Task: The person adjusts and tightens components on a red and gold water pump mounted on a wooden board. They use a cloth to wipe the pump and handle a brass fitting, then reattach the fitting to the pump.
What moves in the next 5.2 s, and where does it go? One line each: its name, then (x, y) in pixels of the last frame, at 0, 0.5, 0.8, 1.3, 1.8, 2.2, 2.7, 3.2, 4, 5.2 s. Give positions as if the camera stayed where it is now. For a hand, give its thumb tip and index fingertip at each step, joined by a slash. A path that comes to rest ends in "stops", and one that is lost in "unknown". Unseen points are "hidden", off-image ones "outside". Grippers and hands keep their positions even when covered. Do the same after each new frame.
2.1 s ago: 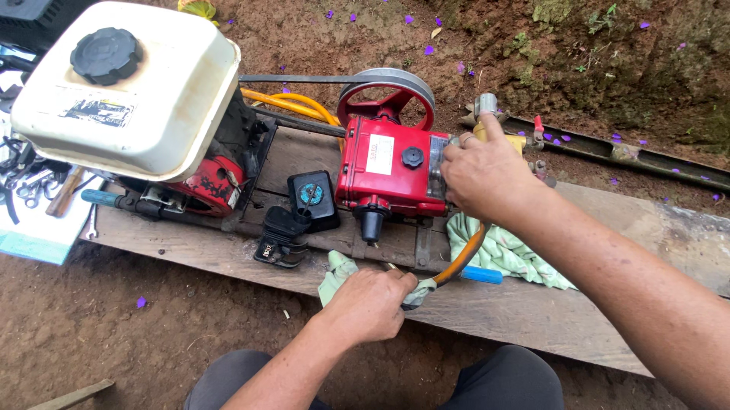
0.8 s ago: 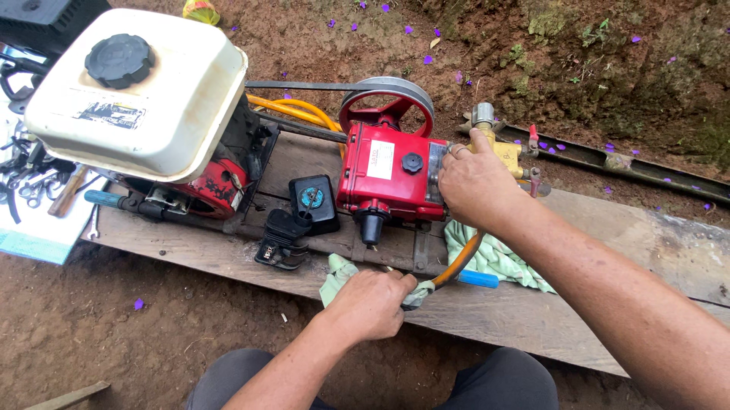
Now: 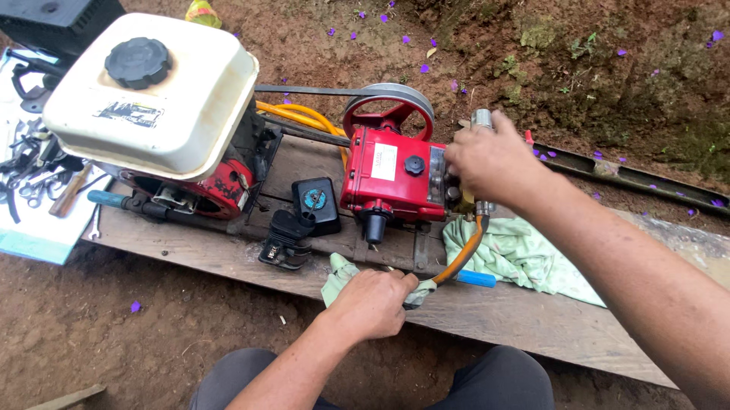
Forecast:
grease-stained green rag: (355, 281) (353, 284) (355, 283) (355, 285) (357, 284) (401, 289) (392, 277) (392, 266) (391, 215) (427, 213)
left hand: (394, 307)/(406, 287) (391, 307)/(403, 290) (391, 307)/(404, 290) (390, 306)/(404, 289) (389, 308)/(401, 291) (397, 292)/(411, 269) (398, 264)/(409, 259) (388, 220)/(395, 220) (436, 228)/(437, 176) (431, 226)/(440, 192)
right hand: (456, 172)/(456, 166) (452, 184)/(454, 160) (458, 183)/(460, 159) (444, 169)/(456, 152) (460, 158)/(461, 152) (447, 154)/(451, 148) (417, 264)/(419, 256) (514, 176)/(519, 163) (492, 160)/(497, 146) (490, 163)/(495, 150)

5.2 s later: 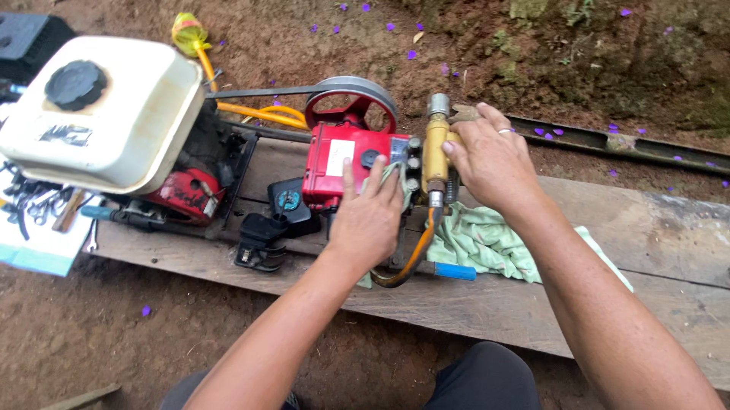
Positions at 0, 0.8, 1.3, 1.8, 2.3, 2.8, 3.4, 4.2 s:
grease-stained green rag: (386, 205) (399, 191) (400, 193) (373, 234) (380, 216) (405, 279) (463, 313) (450, 207)
left hand: (390, 218)/(398, 182) (405, 207)/(406, 186) (399, 207)/(416, 185) (401, 210)/(418, 202) (370, 228)/(398, 206) (402, 258)/(416, 244) (431, 247)/(431, 202) (435, 240)/(424, 192)
right hand: (445, 147)/(453, 132) (443, 145)/(450, 129) (444, 146)/(450, 130) (442, 148)/(451, 134) (447, 147)/(455, 125) (450, 272)/(440, 230) (488, 272)/(461, 256) (442, 240)/(446, 213)

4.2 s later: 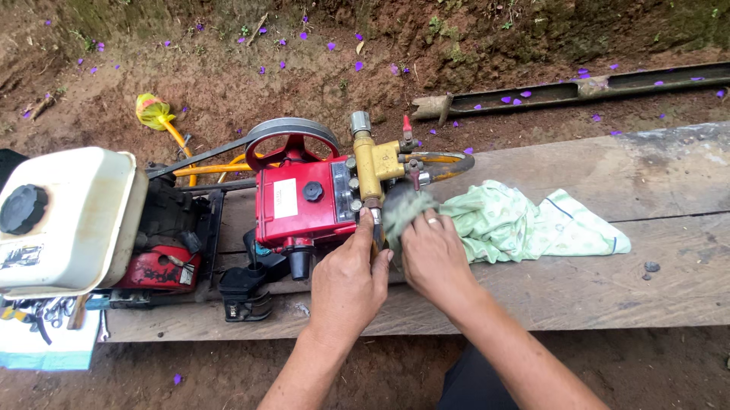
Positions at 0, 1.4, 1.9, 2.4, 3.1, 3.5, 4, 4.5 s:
grease-stained green rag: (406, 214) (401, 231) (400, 213) (444, 218) (387, 203) (383, 197) (372, 201) (375, 299)
left hand: (387, 255)/(364, 212) (378, 287)/(363, 223) (334, 304)/(333, 266) (332, 301)/(335, 278) (336, 305)/(341, 281) (340, 311)/(345, 286) (345, 322)/(350, 297) (238, 287)/(267, 260)
right hand: (407, 248)/(404, 220) (397, 228)/(404, 210) (393, 188)/(410, 181) (479, 194)/(462, 182) (374, 208)/(383, 178) (372, 199)/(379, 178) (361, 196)/(368, 191) (363, 247)/(339, 250)

